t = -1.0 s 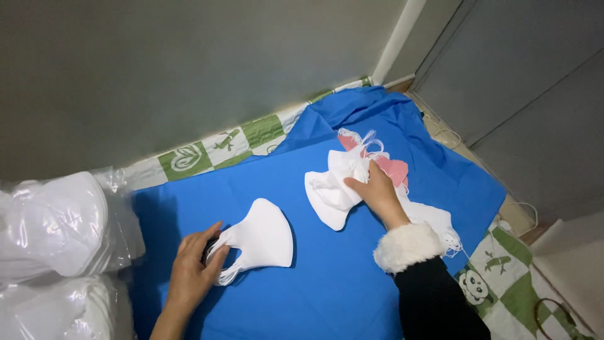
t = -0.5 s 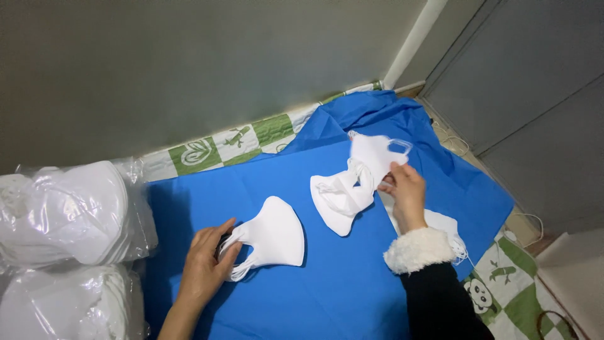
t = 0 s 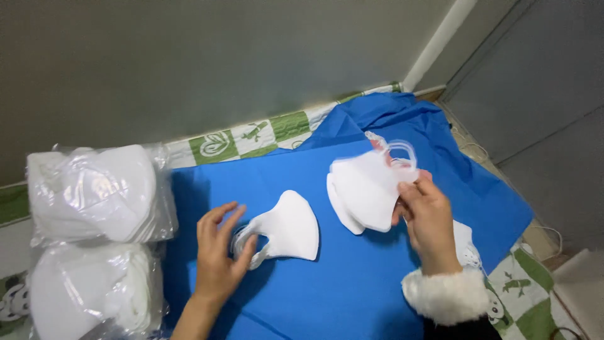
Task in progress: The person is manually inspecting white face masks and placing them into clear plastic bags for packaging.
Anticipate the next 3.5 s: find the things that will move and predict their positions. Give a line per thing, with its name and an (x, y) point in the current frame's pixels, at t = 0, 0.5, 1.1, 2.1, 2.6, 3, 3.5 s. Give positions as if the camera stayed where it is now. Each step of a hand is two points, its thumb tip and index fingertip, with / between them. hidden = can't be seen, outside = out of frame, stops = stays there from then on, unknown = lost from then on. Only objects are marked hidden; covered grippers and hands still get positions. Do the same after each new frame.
white face mask: (370, 187) (312, 268) (314, 262) (287, 227) (286, 227) (292, 227) (292, 227)
crumpled white face mask: (357, 192) (357, 192) (357, 192) (357, 192) (357, 192) (357, 192) (372, 193)
left hand: (259, 240)/(247, 210) (288, 274)/(291, 266) (304, 296)/(309, 271) (246, 240)/(244, 224) (247, 245)/(247, 225) (257, 241)/(244, 218) (256, 236)/(242, 212)
right hand: (404, 184)/(397, 174) (353, 245)/(351, 212) (304, 312)/(315, 268) (307, 221)/(311, 196) (306, 222)/(308, 202) (364, 218)/(377, 190) (390, 205)/(386, 196)

